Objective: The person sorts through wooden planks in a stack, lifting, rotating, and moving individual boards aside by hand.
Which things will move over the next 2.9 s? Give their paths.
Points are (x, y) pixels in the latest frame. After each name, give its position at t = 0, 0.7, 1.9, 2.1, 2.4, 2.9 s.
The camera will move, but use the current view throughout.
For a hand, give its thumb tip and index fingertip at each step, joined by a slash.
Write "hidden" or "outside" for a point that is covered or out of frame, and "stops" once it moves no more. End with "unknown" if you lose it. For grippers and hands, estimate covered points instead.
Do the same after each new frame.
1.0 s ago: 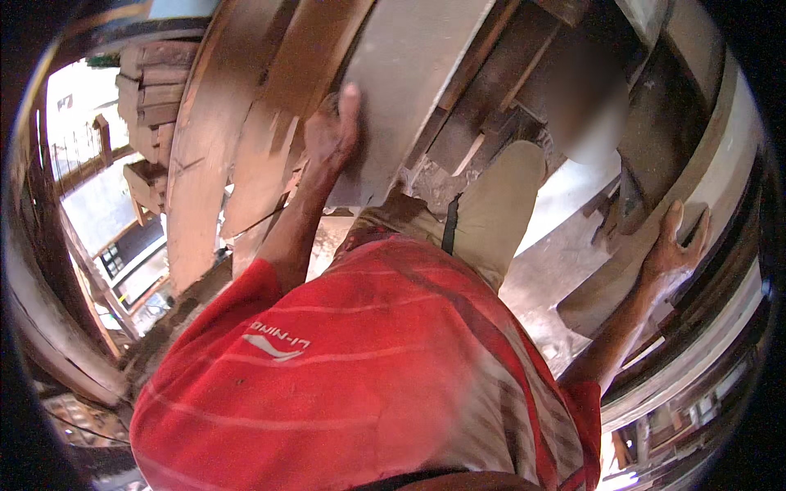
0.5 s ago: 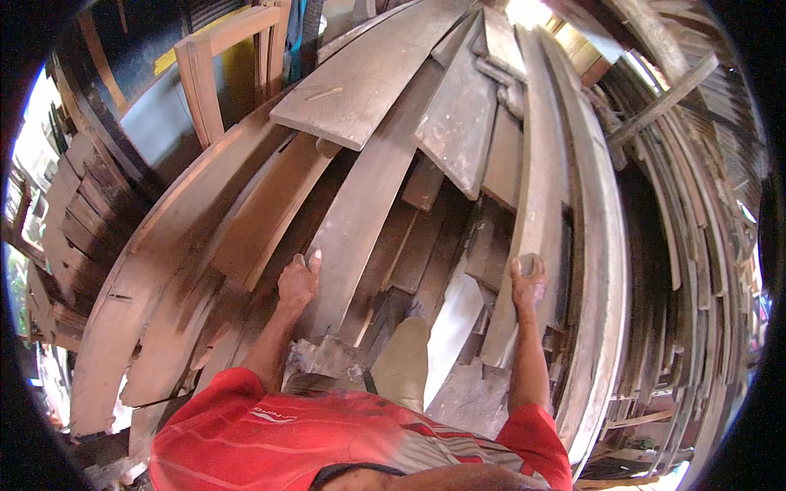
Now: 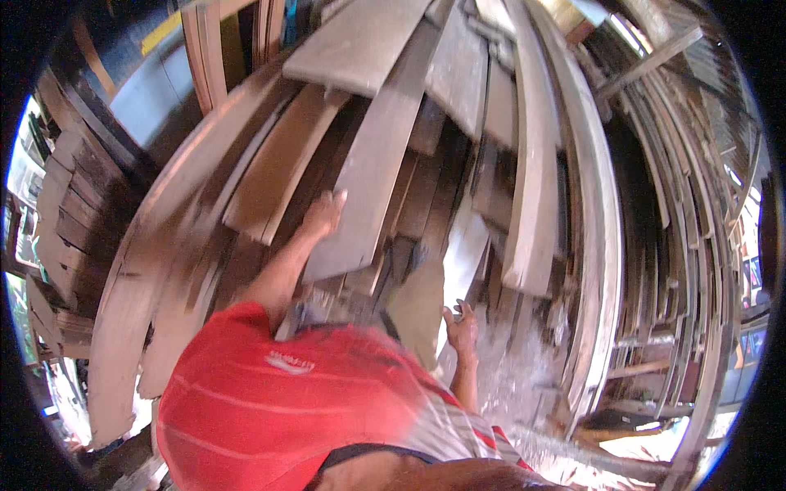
wide grey-brown wooden plank: (362, 39) (362, 39) (362, 39) (361, 45) (359, 33) (344, 51)
left hand: (345, 193)/(327, 193) (357, 191)/(342, 195) (353, 194)/(340, 200) (331, 139)/(329, 156) (339, 71)/(341, 85) (332, 85)/(323, 92)
right hand: (446, 308)/(459, 302) (410, 377)/(415, 381) (390, 87)/(399, 98) (378, 80)/(386, 96) (377, 84)/(378, 92) (366, 91)/(367, 104)

